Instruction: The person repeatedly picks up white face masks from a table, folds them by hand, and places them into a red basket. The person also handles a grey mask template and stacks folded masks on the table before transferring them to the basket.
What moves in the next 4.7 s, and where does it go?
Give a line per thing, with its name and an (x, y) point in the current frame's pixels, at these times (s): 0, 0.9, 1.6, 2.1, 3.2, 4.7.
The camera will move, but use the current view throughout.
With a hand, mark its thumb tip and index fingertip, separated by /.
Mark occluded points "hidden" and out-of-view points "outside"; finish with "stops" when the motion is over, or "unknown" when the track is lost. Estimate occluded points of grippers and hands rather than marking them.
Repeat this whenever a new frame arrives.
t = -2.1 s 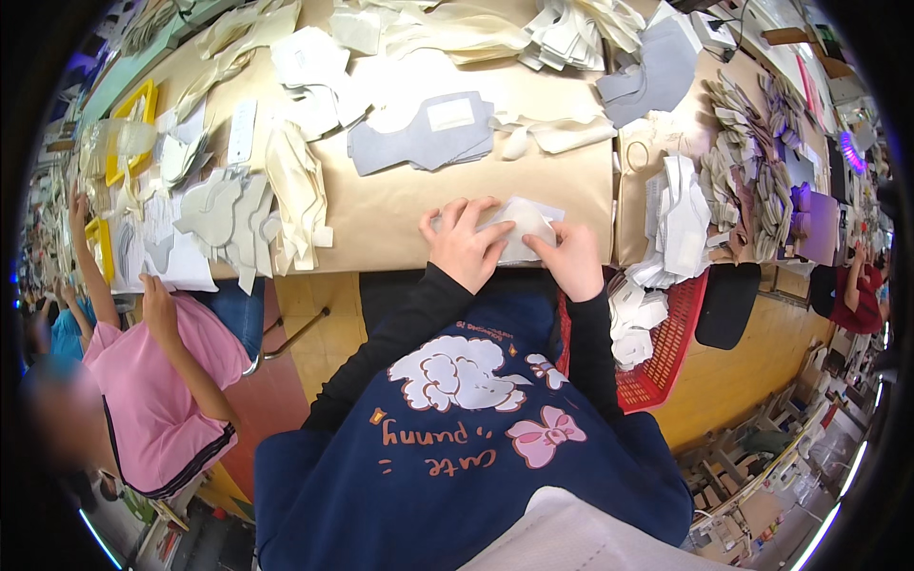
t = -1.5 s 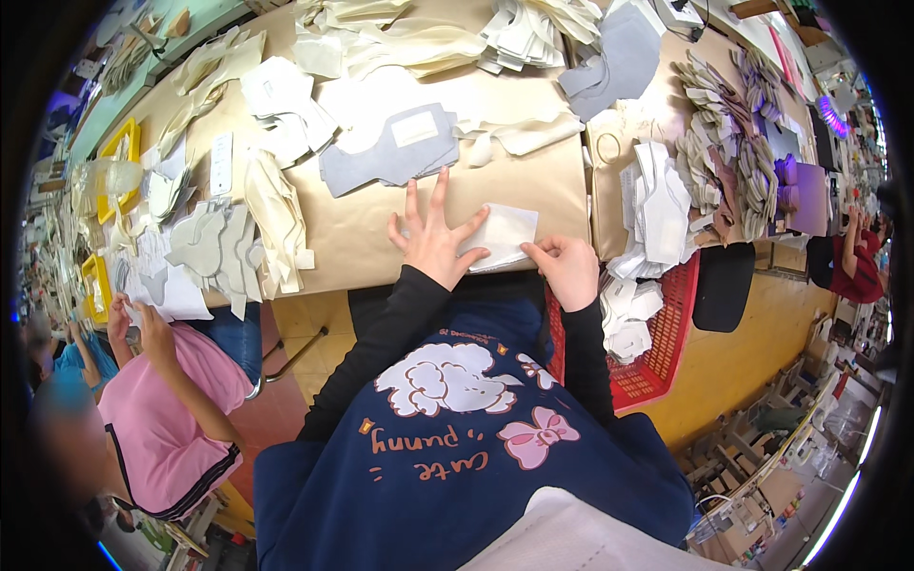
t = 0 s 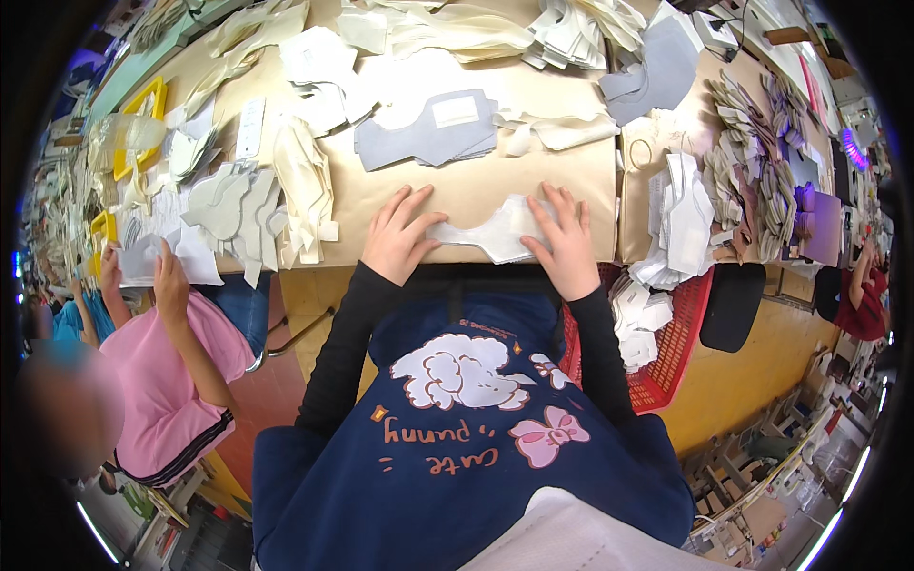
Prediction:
grey fabric piece with white backing: (497, 233) (506, 259) (503, 257) (499, 264) (508, 280) (500, 263)
left hand: (430, 240)/(439, 216) (486, 231)/(495, 205) (481, 229)/(489, 208) (471, 214)/(445, 189) (462, 227)/(469, 224) (493, 261)/(496, 244)
right hand: (526, 238)/(532, 195) (513, 268)/(507, 261) (505, 244)/(500, 252) (492, 244)/(490, 243) (490, 280)/(500, 275) (513, 241)/(502, 251)

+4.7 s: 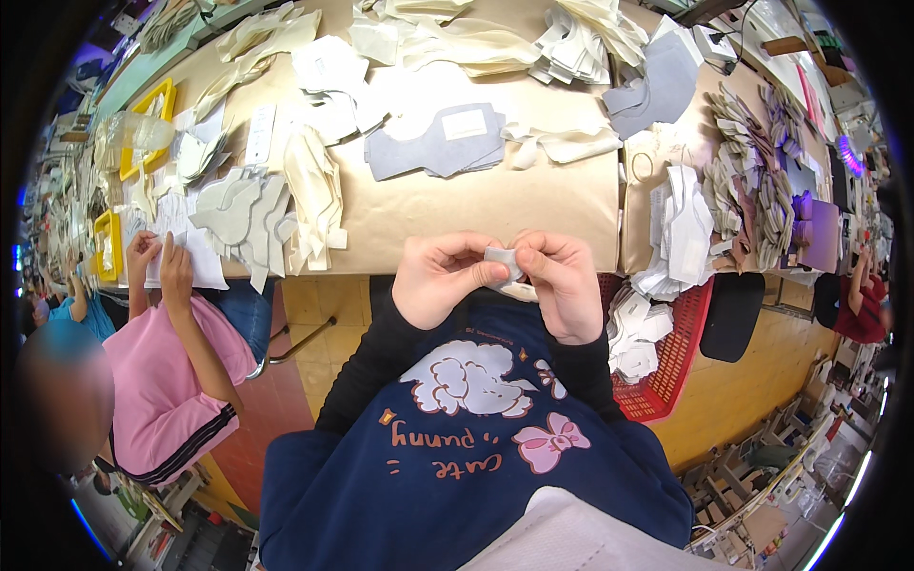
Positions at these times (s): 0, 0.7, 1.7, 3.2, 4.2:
grey fabric piece with white backing: (508, 271) (489, 267) (506, 267) (550, 232) (684, 215)
left hand: (501, 269)/(504, 253) (485, 251)/(490, 242) (456, 227)/(460, 210) (472, 226)/(476, 193) (370, 202)/(369, 183)
right hand: (521, 250)/(510, 260) (511, 228)/(494, 234) (514, 257)/(506, 251) (579, 241)/(597, 229) (689, 228)/(713, 214)

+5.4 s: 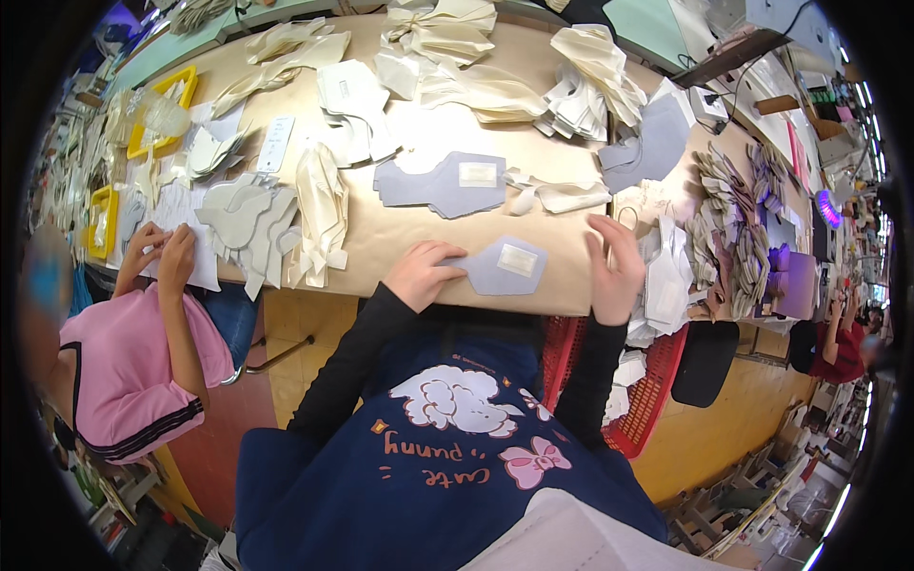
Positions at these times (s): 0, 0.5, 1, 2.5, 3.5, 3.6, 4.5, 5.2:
white translucent backing sheet: (561, 196) (556, 197) (674, 239) (475, 270) (495, 285) (493, 283) stops
left hand: (454, 277)/(465, 267) (517, 219)/(535, 194) (536, 217)/(533, 207) (427, 280)/(431, 263) (432, 262)/(433, 245) (431, 262)/(433, 245) (425, 261)/(427, 246) (457, 279)/(460, 268)
right hand: (594, 238)/(592, 223) (555, 202)/(551, 188) (726, 248)/(720, 231) (449, 254)/(455, 265) (482, 276)/(482, 272) (494, 282)/(490, 273) (531, 276)/(525, 259) (528, 273)/(525, 262)

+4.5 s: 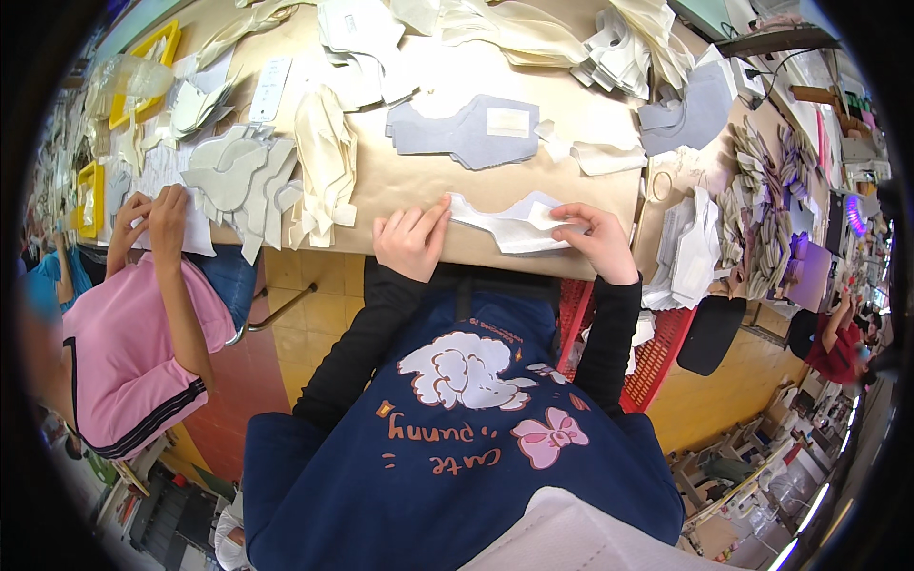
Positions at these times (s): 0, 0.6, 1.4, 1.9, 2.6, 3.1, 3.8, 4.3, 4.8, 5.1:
grey fabric piece with patch: (517, 218) (518, 222) (525, 223) (529, 223) (525, 226) (523, 223) (525, 221) (525, 221) (523, 208) (531, 206)
white translucent backing sheet: (514, 230) (518, 235) (526, 228) (534, 224) (531, 226) (529, 222) (527, 221) (527, 221) (523, 208) (531, 206)
left hand: (442, 214)/(445, 197) (478, 235)/(482, 224) (499, 225)/(511, 213) (517, 225)/(529, 208) (511, 226)/(523, 205) (513, 234)/(539, 223) (529, 248)/(542, 225) (532, 253)/(547, 192) (461, 211)/(452, 170) (459, 204)/(456, 173)
right hand: (558, 235)/(551, 216) (553, 231)/(550, 218) (548, 224)/(549, 207) (546, 222)/(552, 197) (551, 257)/(564, 245) (554, 251)/(559, 231) (544, 271)/(548, 237) (549, 250)/(566, 215) (529, 221)/(545, 183) (507, 230)/(519, 189)

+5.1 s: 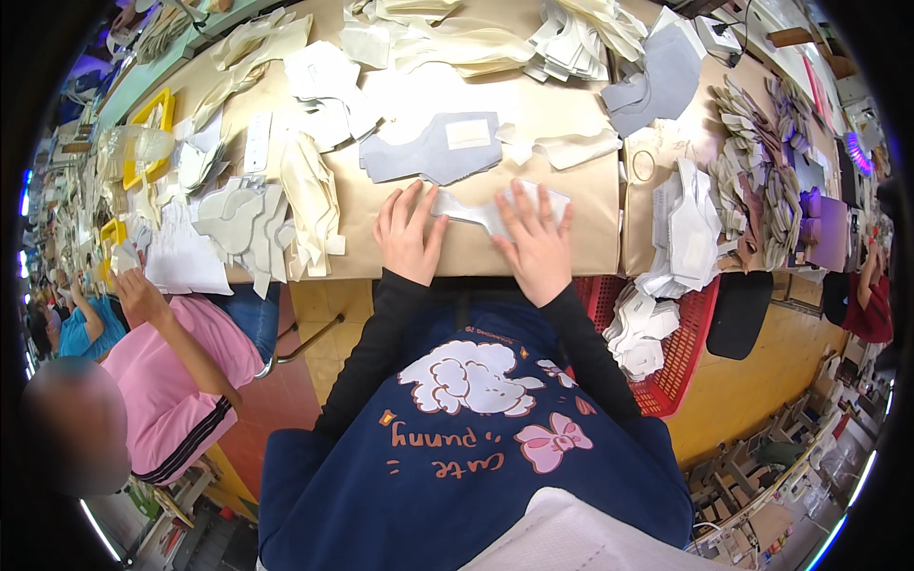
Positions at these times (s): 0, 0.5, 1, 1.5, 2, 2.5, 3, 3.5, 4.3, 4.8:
grey fabric piece with patch: (511, 211) (513, 211) (514, 212) (506, 217) (506, 217) (506, 217) (506, 217) (513, 214) (686, 229) (686, 229)
white translucent backing sheet: (511, 211) (513, 211) (514, 212) (506, 217) (506, 217) (506, 217) (506, 217) (513, 214) (686, 229) (686, 229)
grey fabric piece with patch: (438, 148) (438, 148) (438, 148) (438, 148) (438, 148) (438, 148) (438, 148) (438, 148) (437, 141) (468, 226)
left hand: (444, 220)/(435, 191) (441, 207)/(436, 187) (436, 204)/(437, 187) (379, 196)/(380, 177) (403, 196)/(399, 176) (482, 250)/(465, 196) (476, 259)/(469, 204) (453, 260)/(465, 226) (436, 171)/(444, 142) (445, 260)/(456, 245)
right hand: (495, 238)/(499, 196) (475, 254)/(486, 207) (459, 255)/(472, 201) (408, 191)/(400, 143) (464, 151)/(484, 93) (491, 194)/(483, 160) (493, 195)/(483, 160) (517, 200)/(556, 159) (711, 284)/(728, 280) (561, 226)/(565, 208)

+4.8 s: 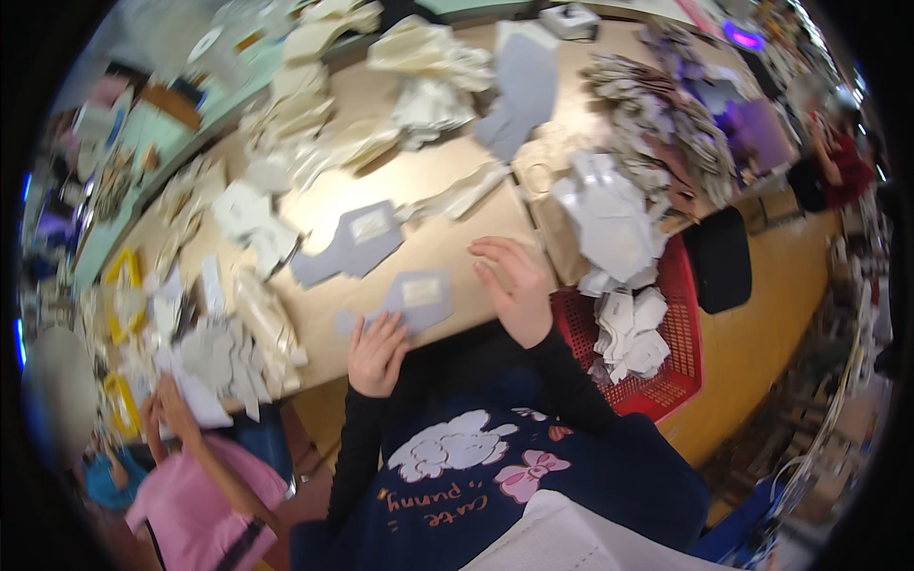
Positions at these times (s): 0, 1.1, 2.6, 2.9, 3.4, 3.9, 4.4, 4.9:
grey fabric piece with patch: (404, 304) (408, 305) (394, 314) stops
white translucent backing sheet: (460, 194) (451, 192) (506, 299) (397, 326) (392, 323) (393, 322) (392, 324) (405, 321)
left hand: (400, 342)/(403, 324) (401, 309)/(398, 294) (371, 330)/(363, 315) (369, 336)/(362, 328) (373, 335)/(366, 327) (367, 334)/(360, 326) (359, 326)/(353, 312) (358, 324)/(351, 311)
right hand: (479, 270)/(474, 252) (434, 195)/(427, 184) (489, 275)/(484, 271) (364, 312)/(374, 317) (363, 304)/(374, 311) (367, 304)/(376, 310) (362, 305)/(375, 313) (411, 322)/(429, 320)

